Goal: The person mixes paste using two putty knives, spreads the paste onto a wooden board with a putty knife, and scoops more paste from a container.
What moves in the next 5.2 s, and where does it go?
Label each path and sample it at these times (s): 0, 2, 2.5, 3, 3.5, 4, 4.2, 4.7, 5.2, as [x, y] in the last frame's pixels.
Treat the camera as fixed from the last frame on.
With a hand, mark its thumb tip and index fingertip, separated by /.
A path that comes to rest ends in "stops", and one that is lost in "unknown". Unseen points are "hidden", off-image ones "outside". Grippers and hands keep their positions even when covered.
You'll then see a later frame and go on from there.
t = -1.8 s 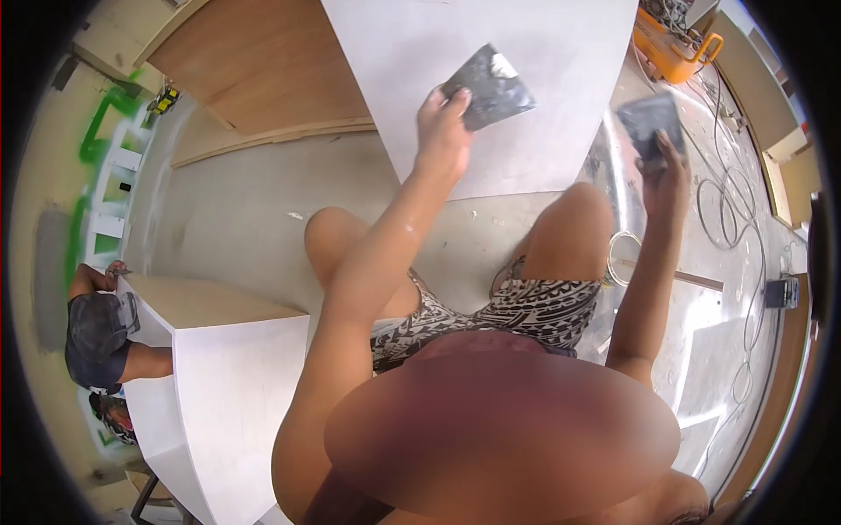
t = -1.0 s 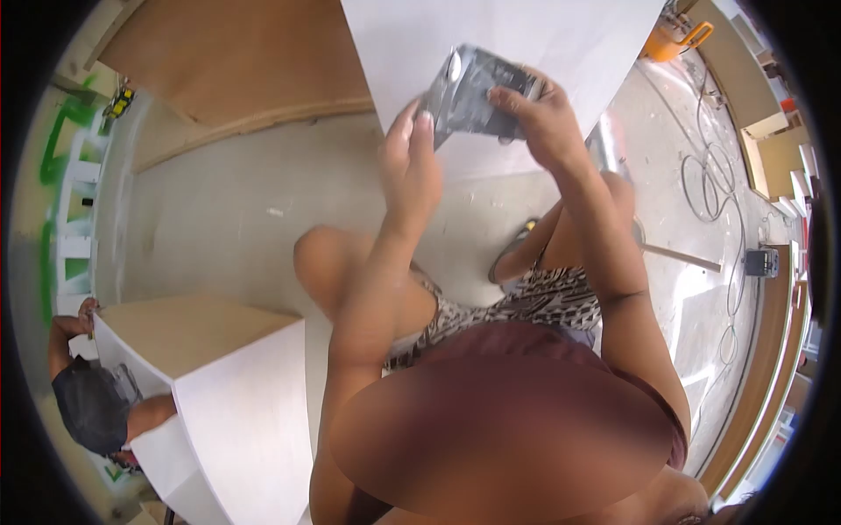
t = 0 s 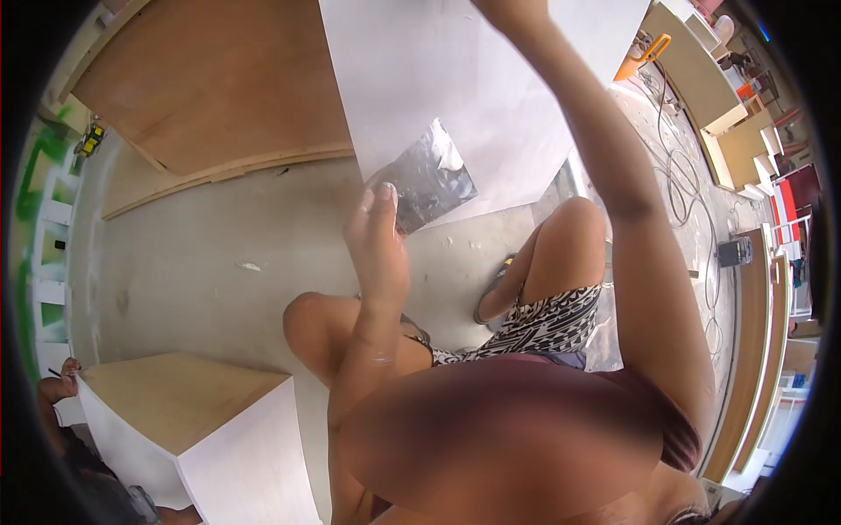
wide silver putty knife: [426, 177] [428, 184] [429, 183] [430, 181] [420, 181] [393, 179] [380, 177] [351, 175] [381, 165]
dark metal putty knife: hidden [454, 73] [458, 88] [461, 102] [464, 114] [449, 97] [441, 89] [422, 70] [454, 96]
right hand: outside [459, 87]/[430, 65] unknown

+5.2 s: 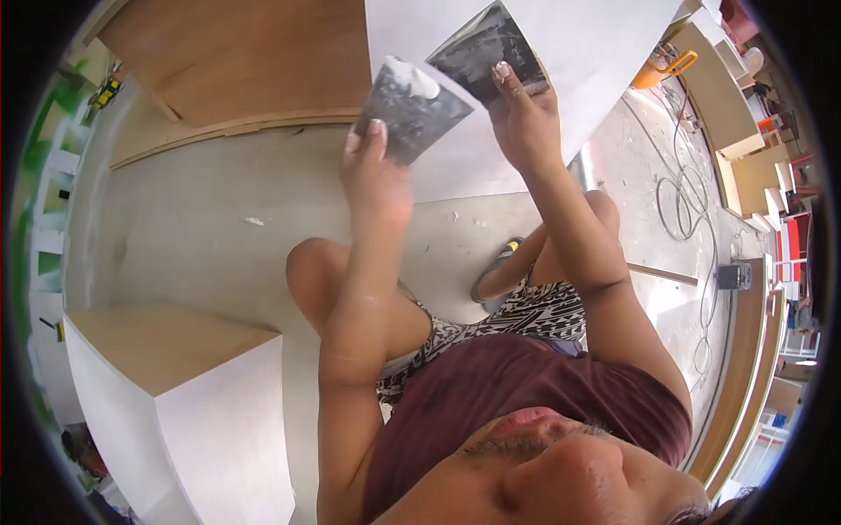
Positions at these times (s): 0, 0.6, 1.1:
wide silver putty knife: [411, 110] [370, 101] [380, 104]
left hand: [374, 122]/[376, 105] [335, 119]/[337, 110] [342, 118]/[345, 105]
right hand: [493, 69]/[488, 47] outside outside

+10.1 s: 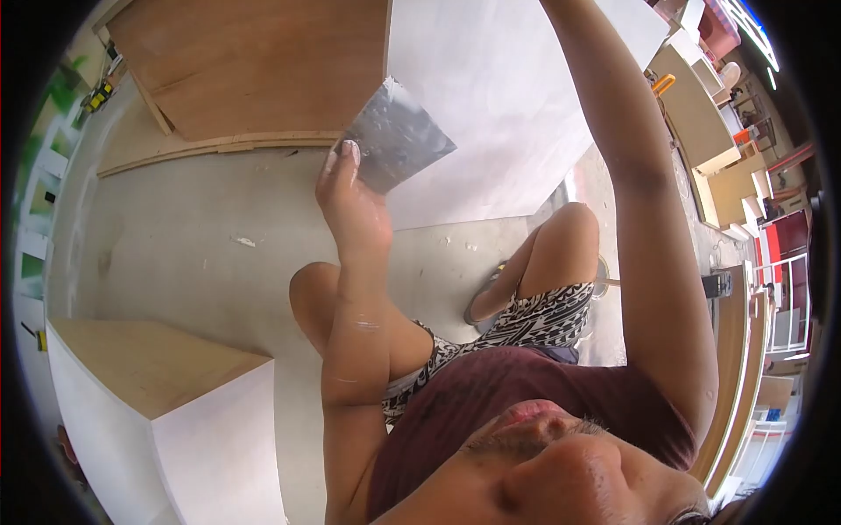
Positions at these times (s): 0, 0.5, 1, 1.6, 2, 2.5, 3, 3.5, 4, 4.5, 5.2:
wide silver putty knife: [366, 139] [349, 139] [403, 144] [438, 149] [499, 215] [485, 184] [482, 184] [472, 190] [478, 191] [475, 190] [467, 192]
dark metal putty knife: hidden [422, 88] [471, 107] [525, 171] [553, 181] [587, 110] [595, 125] [601, 139] [585, 115] [563, 107] [542, 117]

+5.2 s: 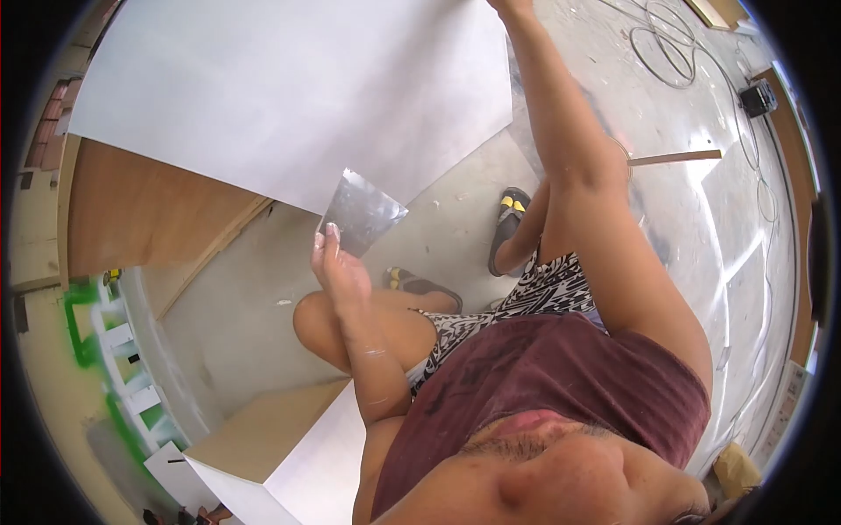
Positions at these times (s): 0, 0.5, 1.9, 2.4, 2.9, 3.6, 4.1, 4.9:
wide silver putty knife: [360, 213] [332, 210] hidden [331, 225] [331, 224] [333, 212] [345, 213] [329, 225]
dark metal putty knife: [385, 65] [367, 101] hidden outside [322, 65] [366, 174] [378, 191] [358, 109]
left hand: [327, 226]/[333, 217] [314, 228]/[315, 218] unknown
right hand: outside [372, 115]/[359, 92] unknown

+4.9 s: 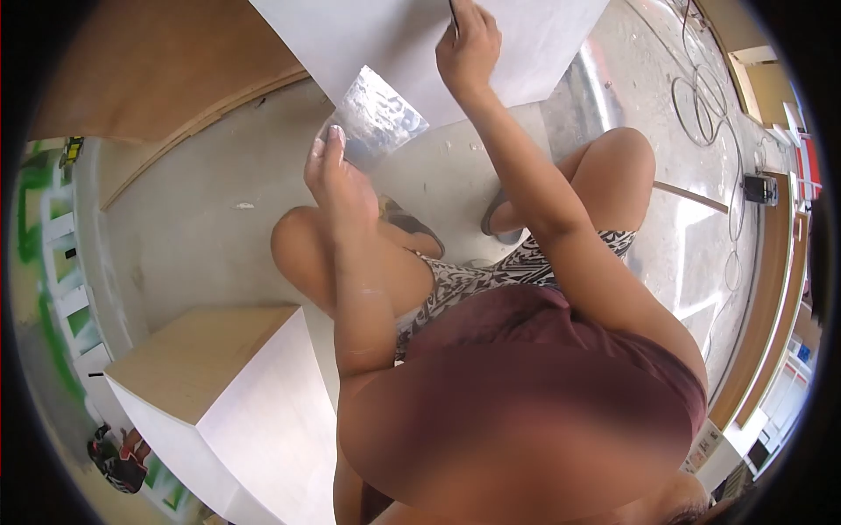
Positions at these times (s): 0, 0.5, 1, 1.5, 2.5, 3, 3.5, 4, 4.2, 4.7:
wide silver putty knife: [374, 118] [353, 113] [349, 108] [379, 120] [363, 114] [376, 116] [369, 123] [392, 118] [390, 120] [372, 114]
dark metal putty knife: [455, 16] [398, 76] [442, 88] [466, 28] [422, 57] [427, 87] [525, 26] [509, 11] hidden hidden
left hand: [332, 131]/[340, 121] [325, 124]/[326, 113] [317, 128]/[318, 105] [351, 125]/[354, 108] [327, 125]/[329, 112] [365, 127]/[360, 103] [334, 132]/[332, 122] [360, 120]/[358, 108] [358, 122]/[355, 112] [346, 124]/[326, 111]
right hand: [453, 26]/outside [398, 84]/[382, 62] [441, 76]/[436, 70] [467, 37]/[460, 16] [424, 53]/[418, 44] [429, 76]/[425, 69] [527, 27]/[535, 9] [505, 31]/[513, 6] outside outside

